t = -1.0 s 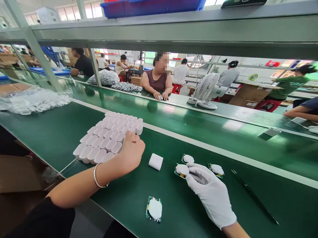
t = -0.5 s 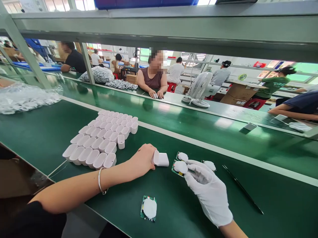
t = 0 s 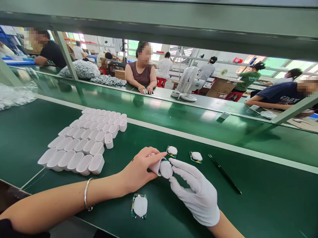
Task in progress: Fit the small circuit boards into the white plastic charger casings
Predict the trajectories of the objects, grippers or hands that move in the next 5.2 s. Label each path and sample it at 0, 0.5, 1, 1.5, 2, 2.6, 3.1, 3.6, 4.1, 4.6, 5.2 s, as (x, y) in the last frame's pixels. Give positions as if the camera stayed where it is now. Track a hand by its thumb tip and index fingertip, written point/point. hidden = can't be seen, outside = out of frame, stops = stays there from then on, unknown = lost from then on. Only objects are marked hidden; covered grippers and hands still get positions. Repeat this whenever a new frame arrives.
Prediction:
white plastic charger casing: (156, 166) (159, 166) (161, 169) (166, 171) hidden hidden hidden (189, 125) (177, 122) stops
small circuit board with white pad: (166, 169) (165, 169) (164, 169) (164, 170) (166, 180) hidden hidden hidden hidden hidden hidden
white plastic charger casing: (109, 140) (109, 140) (109, 140) (109, 140) (109, 140) (109, 140) (109, 140) (120, 144) (135, 150) (149, 155) (155, 166)
small circuit board with white pad: (172, 151) (172, 151) (172, 151) (172, 151) (172, 151) (172, 151) (172, 151) (172, 151) (171, 150) (175, 156) (166, 169)
left hand: (153, 170)/(167, 155) (153, 168)/(169, 155) (156, 171)/(169, 155) (154, 168)/(170, 157) (165, 187)/(176, 161) (160, 183)/(169, 186) (169, 179)/(164, 165) (108, 145)/(111, 136) (124, 164)/(130, 163) (148, 162)/(152, 148) (152, 169)/(168, 156)
right hand: (175, 172)/(171, 167) (174, 173)/(167, 164) (174, 173)/(164, 165) (172, 175)/(165, 165) (165, 174)/(160, 160) (180, 180)/(170, 170) (170, 176)/(164, 169) (189, 123)/(189, 127) (171, 151)/(170, 139) (177, 162)/(182, 156) (174, 173)/(170, 165)

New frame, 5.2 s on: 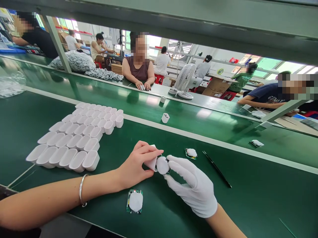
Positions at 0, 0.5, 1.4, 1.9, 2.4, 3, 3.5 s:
white plastic charger casing: (152, 162) (158, 171) (163, 163) (174, 189) (164, 170) (161, 164) (163, 170)
small circuit board with white pad: (162, 165) (162, 174) hidden hidden hidden (164, 168) (166, 174)
left hand: (148, 165)/(165, 153) (155, 174)/(172, 157) (161, 174)/(164, 152) (163, 188)/(170, 184) (161, 178)/(166, 160) (165, 175)/(166, 170) (166, 184)/(169, 174)
right hand: (170, 169)/(166, 162) (167, 168)/(164, 147) (166, 171)/(166, 151) unknown

